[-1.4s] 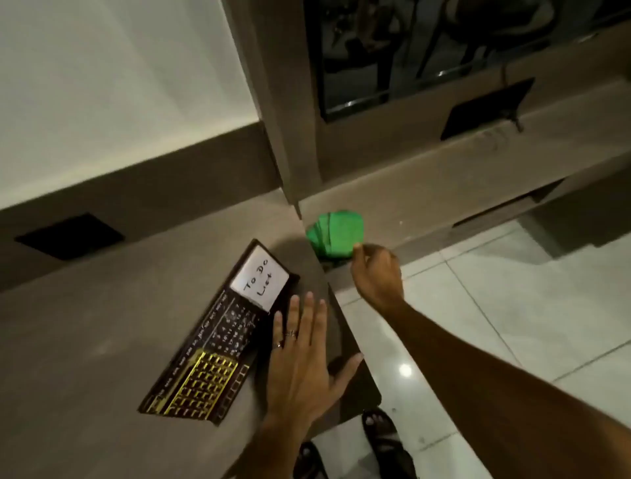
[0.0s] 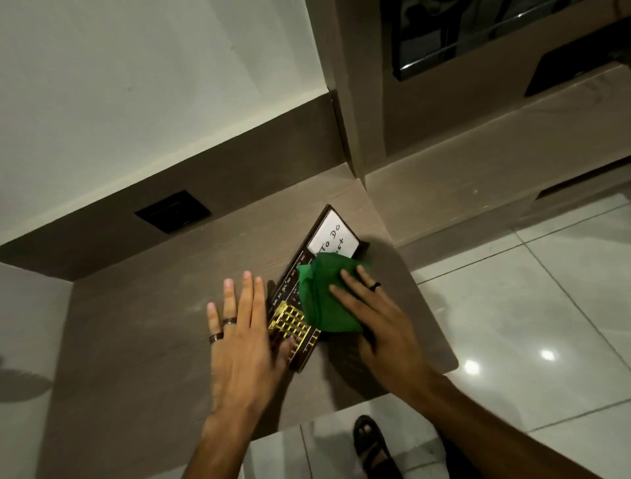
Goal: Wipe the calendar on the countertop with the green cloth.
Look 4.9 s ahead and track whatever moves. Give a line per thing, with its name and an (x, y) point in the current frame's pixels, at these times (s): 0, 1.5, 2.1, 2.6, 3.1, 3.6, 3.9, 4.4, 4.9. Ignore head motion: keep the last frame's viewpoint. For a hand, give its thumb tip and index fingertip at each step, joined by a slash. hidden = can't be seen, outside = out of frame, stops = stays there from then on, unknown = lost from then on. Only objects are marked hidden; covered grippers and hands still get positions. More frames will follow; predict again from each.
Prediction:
green cloth: (331, 291) (329, 275) (315, 323) (325, 316) (323, 322) (340, 297) (366, 246) (302, 361) (311, 331)
left hand: (296, 331)/(254, 273) (279, 339)/(262, 277) stops
right hand: (358, 328)/(335, 281) (360, 298)/(327, 266) (335, 352)/(316, 333) (339, 334)/(323, 318) (331, 334)/(322, 323) (346, 304)/(339, 290) (391, 243)/(381, 225) (318, 391)/(296, 369) (345, 357)/(312, 322)

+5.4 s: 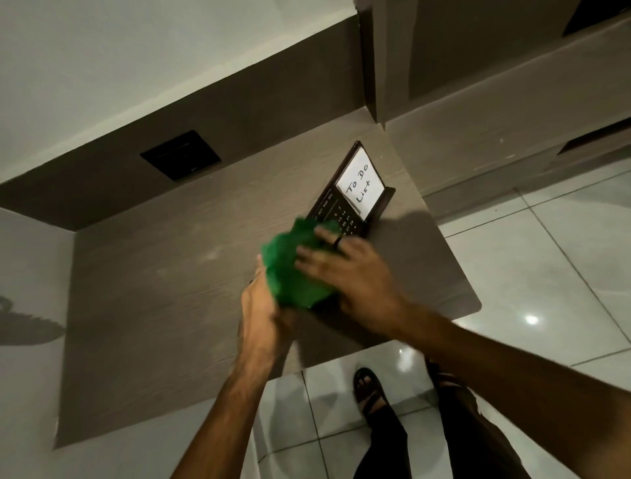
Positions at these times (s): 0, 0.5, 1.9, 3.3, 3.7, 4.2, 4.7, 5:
green cloth: (298, 264) (343, 238) (369, 134) (353, 214) (361, 221) (350, 251) (390, 180) (332, 278)
left hand: (292, 284)/(287, 271) (306, 295)/(281, 245) (305, 291)/(279, 245) (309, 292)/(283, 242) (307, 292)/(284, 243) (311, 290)/(288, 243) (312, 289)/(285, 242) (307, 290)/(283, 247)
right hand: (341, 289)/(299, 258) (369, 269)/(339, 236) (397, 147)/(367, 128) (383, 234)/(353, 208) (379, 238)/(358, 224) (369, 285)/(347, 263) (407, 206)/(386, 192) (350, 305)/(324, 296)

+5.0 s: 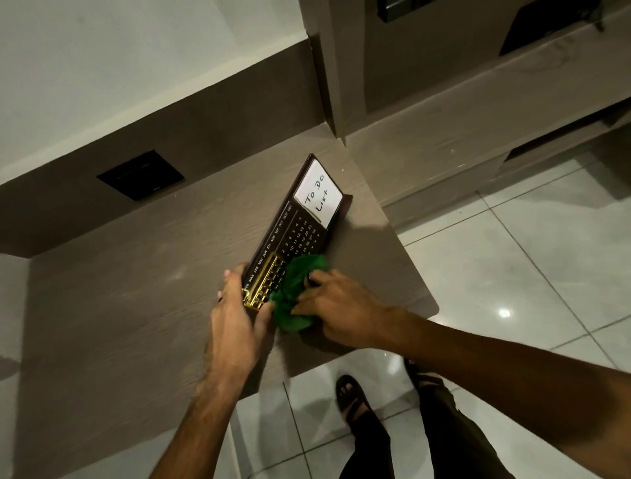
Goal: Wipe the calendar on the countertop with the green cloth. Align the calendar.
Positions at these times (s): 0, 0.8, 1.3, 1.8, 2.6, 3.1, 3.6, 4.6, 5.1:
green cloth: (297, 291) (308, 289) (342, 208) (286, 233) (288, 257) (308, 264) (372, 228) (384, 157) (382, 159)
left hand: (272, 306)/(245, 264) (277, 303)/(247, 267) (279, 302)/(246, 262) (276, 300)/(246, 261) (276, 298)/(238, 253) (276, 298)/(233, 251) (296, 270)/(225, 229) (401, 263)/(370, 227) (356, 281)/(336, 233)
right hand: (316, 318)/(290, 310) (328, 279)/(303, 279) (342, 213)/(337, 205) (324, 247)/(290, 214) (319, 276)/(286, 261) (324, 296)/(309, 274) (389, 244)/(372, 219) (384, 197)/(376, 161) (341, 225)/(331, 179)

